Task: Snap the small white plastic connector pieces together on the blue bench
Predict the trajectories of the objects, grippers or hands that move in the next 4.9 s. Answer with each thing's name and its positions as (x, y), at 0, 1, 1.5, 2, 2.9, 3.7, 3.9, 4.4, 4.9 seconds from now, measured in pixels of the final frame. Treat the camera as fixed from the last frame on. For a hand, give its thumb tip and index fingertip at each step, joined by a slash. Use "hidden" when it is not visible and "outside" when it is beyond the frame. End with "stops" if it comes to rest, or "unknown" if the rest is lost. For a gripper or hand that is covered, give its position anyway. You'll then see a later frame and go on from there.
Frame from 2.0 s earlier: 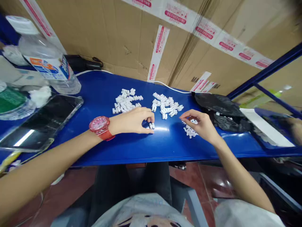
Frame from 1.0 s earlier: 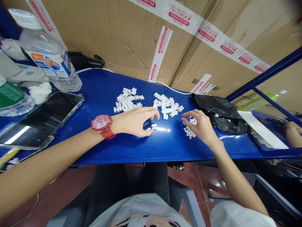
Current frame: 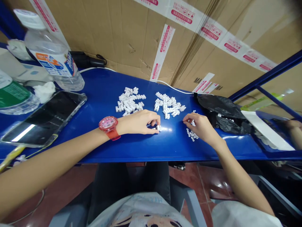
white plastic connector block: (159, 128) (166, 116) hidden hidden hidden hidden hidden hidden hidden
white plastic connector block: hidden hidden (154, 116) (162, 128) stops
left hand: (159, 131)/(157, 129) (148, 106)/(146, 103) (160, 120)/(159, 118) (161, 131)/(160, 127) (164, 132)/(155, 130) (162, 132)/(159, 129) stops
right hand: (185, 122)/(183, 123) (169, 115)/(167, 117) (189, 126)/(187, 124) (170, 126)/(170, 127) (177, 127)/(172, 122) (172, 128)/(169, 126) (166, 129)/(162, 129) stops

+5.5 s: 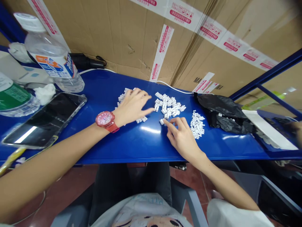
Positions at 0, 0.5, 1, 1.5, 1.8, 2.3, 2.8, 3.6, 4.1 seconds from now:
white plastic connector block: (147, 103) (151, 108) (158, 123) (165, 133) (165, 133) (165, 133) (163, 131) (165, 131) (165, 130)
tiny white plastic insert: hidden hidden hidden (174, 132) (166, 130) (166, 131) hidden hidden hidden
left hand: (154, 110)/(152, 101) (150, 108)/(148, 111) (160, 123)/(152, 124) (165, 135)/(161, 132) (165, 136)/(162, 133) (166, 136)/(162, 133) (167, 139)/(159, 131) (165, 134)/(162, 131) (165, 133)/(161, 131)
right hand: (170, 129)/(163, 121) (179, 126)/(174, 119) (187, 132)/(186, 132) (179, 132)/(178, 134) (170, 131)/(168, 133) (169, 131)/(166, 134) (180, 123)/(177, 120) (174, 125)/(170, 125) (169, 129)/(166, 130)

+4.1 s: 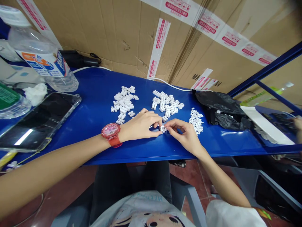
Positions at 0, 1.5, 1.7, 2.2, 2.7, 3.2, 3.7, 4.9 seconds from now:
white plastic connector block: (163, 129) (168, 116) hidden hidden hidden hidden hidden hidden
white plastic connector block: hidden (140, 115) (144, 118) (159, 127) (160, 130) stops
tiny white plastic insert: hidden hidden hidden hidden (181, 132) (168, 130) (161, 128) hidden
left hand: (163, 132)/(159, 130) (146, 120)/(143, 113) (146, 121)/(141, 119) (159, 131)/(154, 125) (162, 135)/(158, 130) (162, 134)/(157, 130) (162, 133)/(158, 131) (159, 133)/(161, 132)
right hand: (167, 128)/(164, 128) (169, 129)/(166, 119) (187, 123)/(185, 117) (190, 134)/(186, 134) (182, 136)/(181, 133) (170, 132)/(167, 131) (163, 128)/(162, 130) (170, 136)/(168, 136)

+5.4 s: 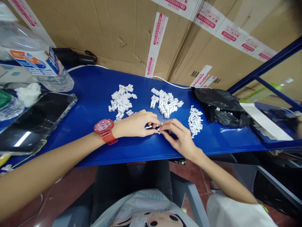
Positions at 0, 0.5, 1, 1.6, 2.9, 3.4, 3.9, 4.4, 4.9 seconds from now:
white plastic connector block: hidden hidden (138, 116) (157, 127) (159, 126) (158, 127) (160, 128) (159, 125) (160, 124)
tiny white plastic insert: hidden hidden hidden hidden hidden hidden (190, 105) (176, 105) (161, 121)
left hand: (158, 131)/(157, 132) (158, 131)/(161, 132) (140, 118)/(139, 117) (164, 133)/(153, 124) (163, 131)/(156, 127) (161, 131)/(158, 124) (161, 132)/(160, 128) (160, 128)/(158, 126) (159, 126)/(157, 124)
right hand: (163, 132)/(160, 131) (165, 136)/(159, 135) (186, 122)/(182, 115) (187, 119)/(187, 120) (164, 126)/(162, 129) (193, 102)/(194, 105) (190, 105)/(191, 106) (179, 108)/(177, 106) (161, 121)/(159, 122)

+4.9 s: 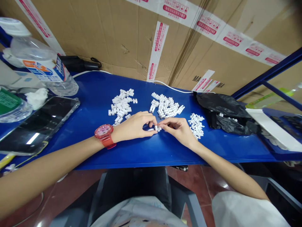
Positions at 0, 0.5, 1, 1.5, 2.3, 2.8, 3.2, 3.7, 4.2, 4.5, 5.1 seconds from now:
white plastic connector block: (158, 129) (157, 129) (166, 117) hidden hidden hidden hidden hidden hidden hidden hidden
white plastic connector block: hidden hidden (137, 126) (156, 131) stops
left hand: (157, 131)/(155, 129) (156, 131)/(155, 128) (141, 129)/(136, 126) (152, 136)/(156, 131) (158, 133)/(155, 129) (158, 133)/(155, 130) (157, 131)/(154, 130) (156, 131)/(154, 131) (157, 132)/(152, 133) (158, 135)/(151, 131) (155, 131)/(158, 135)
right hand: (159, 126)/(158, 127) (159, 125)/(160, 127) (170, 121)/(166, 113) (191, 115)/(188, 116) (163, 128)/(162, 128) (158, 128)/(160, 130) (158, 127)/(161, 130) (157, 127)/(159, 129) (157, 129)/(159, 131) (161, 125)/(161, 125) (169, 135)/(165, 136)

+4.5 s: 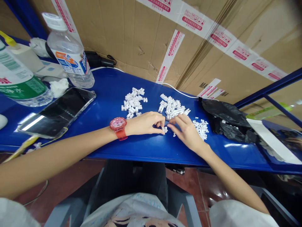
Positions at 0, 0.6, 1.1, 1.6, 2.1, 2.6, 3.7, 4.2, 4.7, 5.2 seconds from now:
white plastic connector block: (145, 100) (145, 100) (145, 100) (145, 100) (145, 100) (147, 99) (163, 128) (169, 130) (165, 133) (166, 132)
tiny white plastic insert: (174, 135) (172, 134) (166, 132) hidden hidden hidden hidden hidden hidden hidden
left hand: (166, 134)/(160, 130) (163, 130)/(166, 134) (164, 131)/(165, 132) (163, 131)/(165, 131) (166, 131)/(161, 125) (154, 105)/(150, 100) (167, 134)/(161, 129) (161, 129)/(166, 122) (166, 135)/(165, 133) (166, 135)/(162, 132)
right hand: (170, 125)/(169, 125) (176, 135)/(173, 136) (169, 131)/(166, 133) (168, 132)/(162, 132) (189, 118)/(189, 117) (188, 119)/(186, 120) (170, 130)/(166, 130) (191, 121)/(185, 117) (191, 120)/(190, 122) (168, 131)/(167, 132)

